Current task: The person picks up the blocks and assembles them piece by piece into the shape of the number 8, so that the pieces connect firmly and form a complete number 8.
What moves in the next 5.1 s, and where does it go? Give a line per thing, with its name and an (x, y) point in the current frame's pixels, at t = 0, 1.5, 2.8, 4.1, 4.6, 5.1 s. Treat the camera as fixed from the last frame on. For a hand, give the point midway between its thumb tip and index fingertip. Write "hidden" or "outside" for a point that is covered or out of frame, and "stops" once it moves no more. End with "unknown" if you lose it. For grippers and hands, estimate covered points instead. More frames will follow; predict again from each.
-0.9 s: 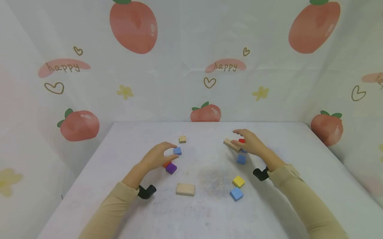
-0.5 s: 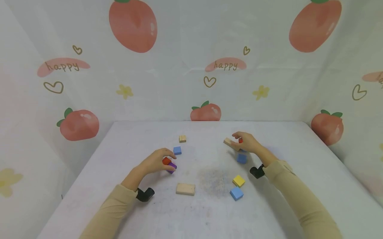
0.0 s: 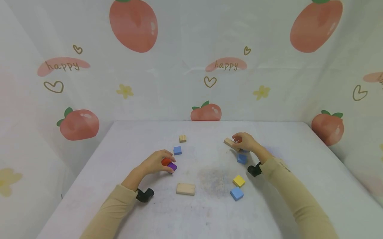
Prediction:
long narrow wooden block: (232, 144) (228, 144) (212, 154) (209, 158) stops
right hand: (231, 142) (228, 144) (212, 154) (208, 158) stops

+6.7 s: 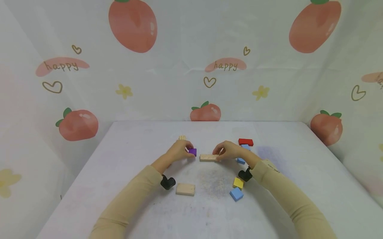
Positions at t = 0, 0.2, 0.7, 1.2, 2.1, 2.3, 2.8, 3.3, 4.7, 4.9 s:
left hand: (192, 154) (193, 153) (195, 152) (197, 153) (196, 154) (196, 154) (196, 154) (196, 154) (168, 159) (167, 163)

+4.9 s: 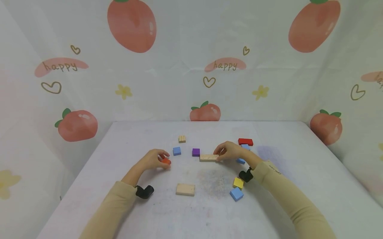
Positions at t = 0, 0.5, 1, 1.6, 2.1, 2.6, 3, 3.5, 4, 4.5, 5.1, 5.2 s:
orange square block: (166, 161) (166, 162) (171, 161) (179, 159) (185, 159) (193, 162) (194, 164) stops
left hand: (167, 163) (167, 164) (171, 162) (179, 161) (186, 161) (193, 164) (195, 166) (196, 166) (196, 166) (196, 166) (194, 165) (193, 165)

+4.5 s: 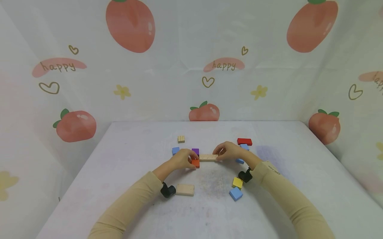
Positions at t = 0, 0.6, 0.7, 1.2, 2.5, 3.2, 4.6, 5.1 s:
blue square block: (240, 161) (240, 161) (240, 161) (240, 161) (240, 161) (240, 159) (235, 156) (232, 154)
right hand: (213, 159) (213, 159) (213, 159) (213, 159) (237, 157) (240, 159) (235, 157) (232, 155)

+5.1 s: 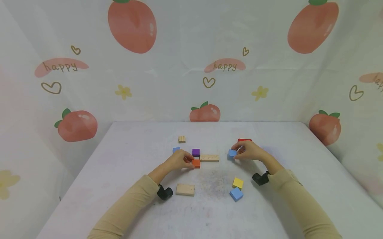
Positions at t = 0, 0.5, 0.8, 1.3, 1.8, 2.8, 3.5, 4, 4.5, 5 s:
blue square block: (232, 155) (229, 153) (226, 152) (222, 151) stops
right hand: (232, 155) (229, 154) (225, 153) (222, 152) (221, 152) (220, 153) (220, 153) (220, 153) (224, 152) (230, 159)

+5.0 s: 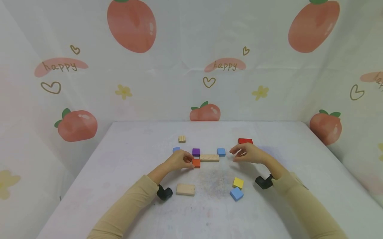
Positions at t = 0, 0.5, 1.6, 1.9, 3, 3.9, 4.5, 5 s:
yellow square block: (238, 183) (238, 183) (238, 182) (238, 183) (226, 165) stops
right hand: (231, 158) (233, 170) (237, 184) (236, 184) (226, 167) stops

